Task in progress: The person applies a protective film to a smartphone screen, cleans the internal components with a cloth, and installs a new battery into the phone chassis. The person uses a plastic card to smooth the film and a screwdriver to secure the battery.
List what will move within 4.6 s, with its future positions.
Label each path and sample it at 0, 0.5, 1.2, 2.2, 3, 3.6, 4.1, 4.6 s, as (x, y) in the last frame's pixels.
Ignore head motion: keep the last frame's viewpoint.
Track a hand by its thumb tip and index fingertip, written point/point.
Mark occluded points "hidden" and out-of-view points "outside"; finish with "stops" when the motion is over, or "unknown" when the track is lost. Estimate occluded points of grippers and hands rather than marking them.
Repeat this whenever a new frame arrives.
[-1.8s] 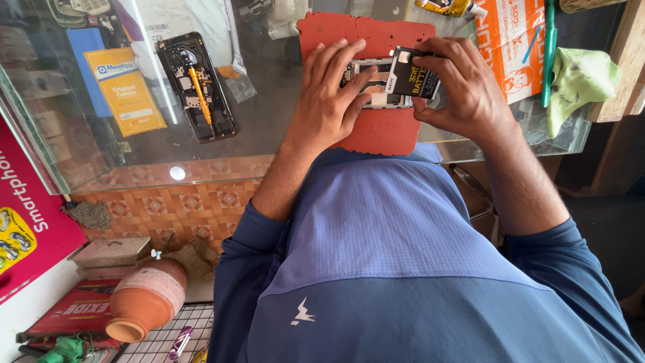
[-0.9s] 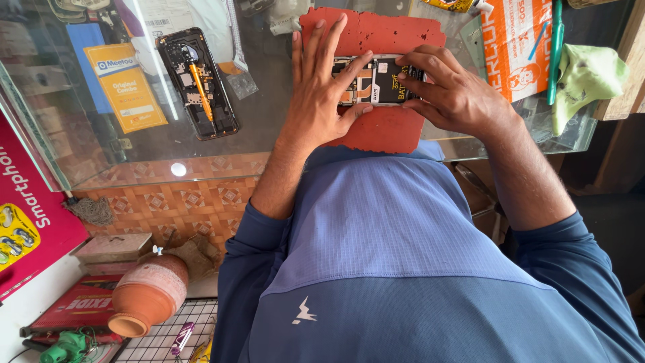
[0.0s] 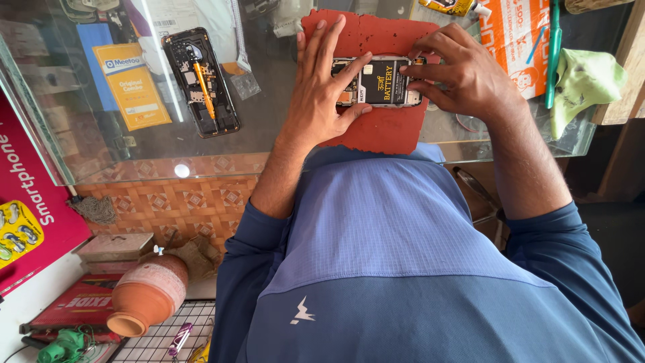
left hand: (371, 110)/(371, 56) (369, 98)/(356, 41) (367, 85)/(352, 50) (371, 87)/(369, 49) (372, 95)/(384, 53) (396, 84)/(406, 47) (407, 83)/(406, 45) (404, 83)/(412, 44)
right hand: (414, 89)/(405, 71) (392, 96)/(402, 34) (386, 96)/(386, 62) (392, 77)/(396, 42) (410, 83)/(416, 56) (430, 73)/(423, 52) (423, 47)/(426, 39) (417, 51)/(425, 41)

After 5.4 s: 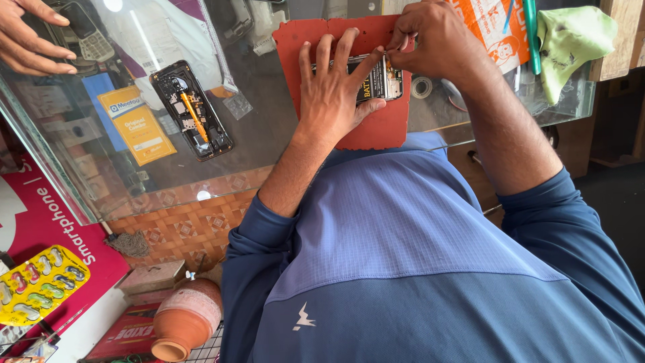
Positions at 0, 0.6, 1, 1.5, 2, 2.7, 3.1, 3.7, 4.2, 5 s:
opened smartphone chassis: (357, 82) (357, 81) (356, 81) (356, 80) (351, 84) (361, 83) (356, 83) (356, 83) (373, 77) (370, 81)
left hand: (385, 106)/(380, 50) (386, 105)/(379, 49) (383, 106)/(378, 50) (390, 107)/(380, 46) (332, 101)/(291, 60) (230, 113)/(179, 111) (358, 112)/(316, 59) (355, 113)/(319, 62) (360, 107)/(341, 54) (354, 112)/(341, 85)
right hand: (392, 55)/(399, 48) (393, 57)/(398, 48) (391, 56)/(397, 49) (430, 34)/(419, 32) (425, 68)/(423, 54) (469, 43)/(465, 39) (443, 6)/outside outside (439, 21)/outside (354, 67)/(361, 55)

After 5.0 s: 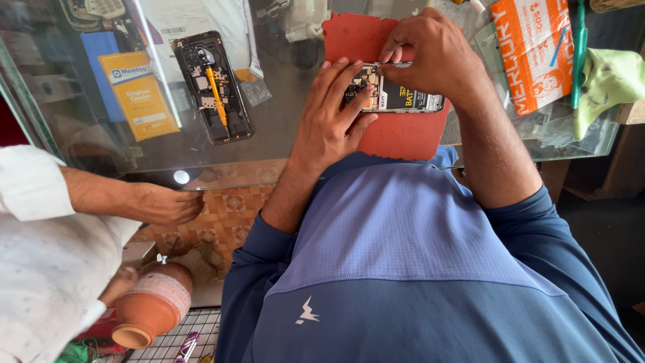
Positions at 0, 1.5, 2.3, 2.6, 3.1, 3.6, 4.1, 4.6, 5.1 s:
mint green smartphone: hidden hidden outside (138, 87) (242, 211) (117, 97) (123, 48) stops
left hand: (377, 116)/(371, 87) (359, 99)/(344, 81) (237, 13)/outside (126, 129)/(218, 75) (258, 222)/(257, 199) (147, 122)/(135, 114) (264, 171)/(262, 165) (302, 195)/(304, 194) (255, 96)/(173, 76)
right hand: (383, 71)/(392, 60) (385, 75)/(392, 60) (380, 77)/(389, 61) (380, 77)/(390, 58) (386, 69)/(394, 53) (383, 78)/(391, 61) (385, 81)/(396, 70) (399, 99)/(404, 62) (395, 130)/(420, 64)

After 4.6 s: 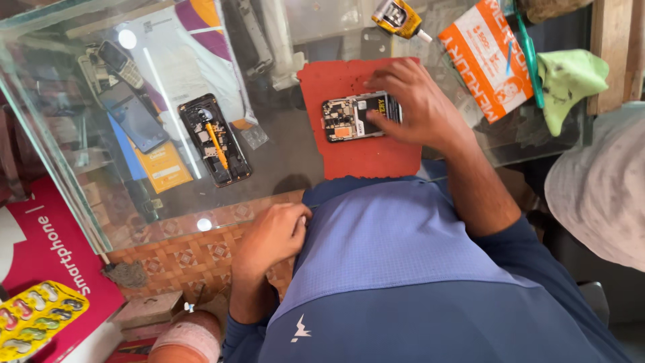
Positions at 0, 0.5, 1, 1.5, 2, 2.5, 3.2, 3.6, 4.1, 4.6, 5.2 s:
opened smartphone chassis: (367, 116) (376, 113) (371, 111) (373, 112) (371, 111) (373, 108) (380, 105) stops
black phone back cover: (215, 140) (219, 129) (247, 113) (269, 105) stops
small orange screwdriver: (218, 147) (222, 134) (250, 120) (272, 112) stops
small black phone speaker module: hidden hidden hidden hidden (249, 109) (346, 111) (440, 99) (417, 99) stops
left hand: (302, 216)/(304, 215) (252, 132)/(180, 124) (275, 121)/(216, 103) (270, 105)/(247, 100) (255, 96)/(247, 101) (349, 123)/(346, 122) (404, 136)/(402, 92) (402, 127)/(403, 85) (401, 126)/(412, 84) stops
right hand: (376, 118)/(375, 86) (377, 146)/(389, 85) (381, 147)/(392, 90) (380, 149)/(391, 92) (379, 148)/(388, 93) (369, 152)/(382, 124) (434, 117)/(447, 104) (415, 120)/(421, 103) (408, 121)/(420, 102) (406, 124)/(418, 103) (414, 127)/(418, 104)

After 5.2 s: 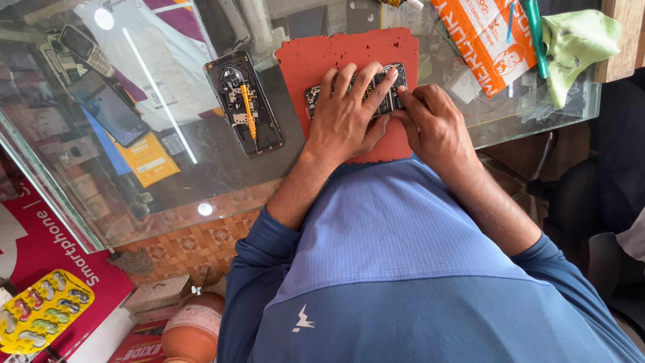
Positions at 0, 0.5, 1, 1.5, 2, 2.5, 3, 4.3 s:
opened smartphone chassis: (356, 93) (356, 93) (355, 93) (354, 94) (356, 97) (354, 98) (354, 101) (351, 106)
mint green smartphone: (109, 109) (109, 109) (109, 109) (109, 109) (109, 109) (109, 109) (109, 109) (96, 121)
left hand: (385, 117)/(392, 70) (386, 116)/(392, 68) (394, 112)/(394, 66) (393, 113)/(392, 66) (397, 112)/(395, 68) (407, 100)/(392, 67) (405, 104)/(393, 71) (151, 141)/(120, 137)
right hand: (398, 116)/(399, 91) (406, 108)/(400, 90) (405, 109)/(402, 87) (403, 110)/(399, 81) (406, 113)/(397, 75) (419, 99)/(420, 64) (505, 57)/(508, 47) (454, 74)/(447, 73)

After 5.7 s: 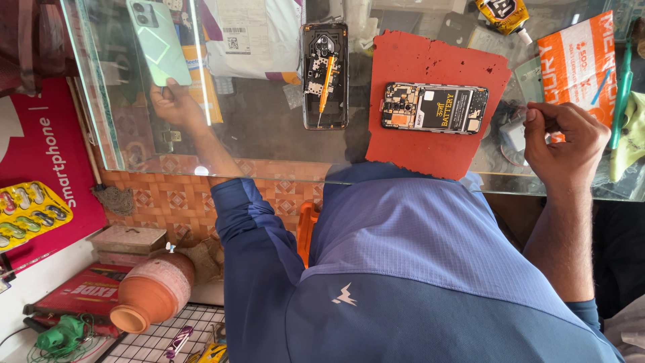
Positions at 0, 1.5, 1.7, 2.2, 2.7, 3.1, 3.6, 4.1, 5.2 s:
mint green smartphone: (159, 40) (161, 64) (168, 66) (183, 65) (207, 163) (270, 178) (409, 212) outside hidden
left hand: (169, 78)/(161, 72) (172, 94)/(168, 91) (178, 96)/(174, 95) (183, 103)/(180, 98) (183, 163)/(183, 156) (263, 214)/(262, 211) (313, 252)/(310, 244) (319, 237)/(318, 227) (354, 107)/(351, 99)
right hand: (537, 116)/(532, 113) (529, 119)/(530, 113) (527, 119)/(529, 112) (525, 121)/(525, 115) (528, 194)/(522, 193) (498, 291)/(492, 291) (501, 305)/(501, 307) outside unknown

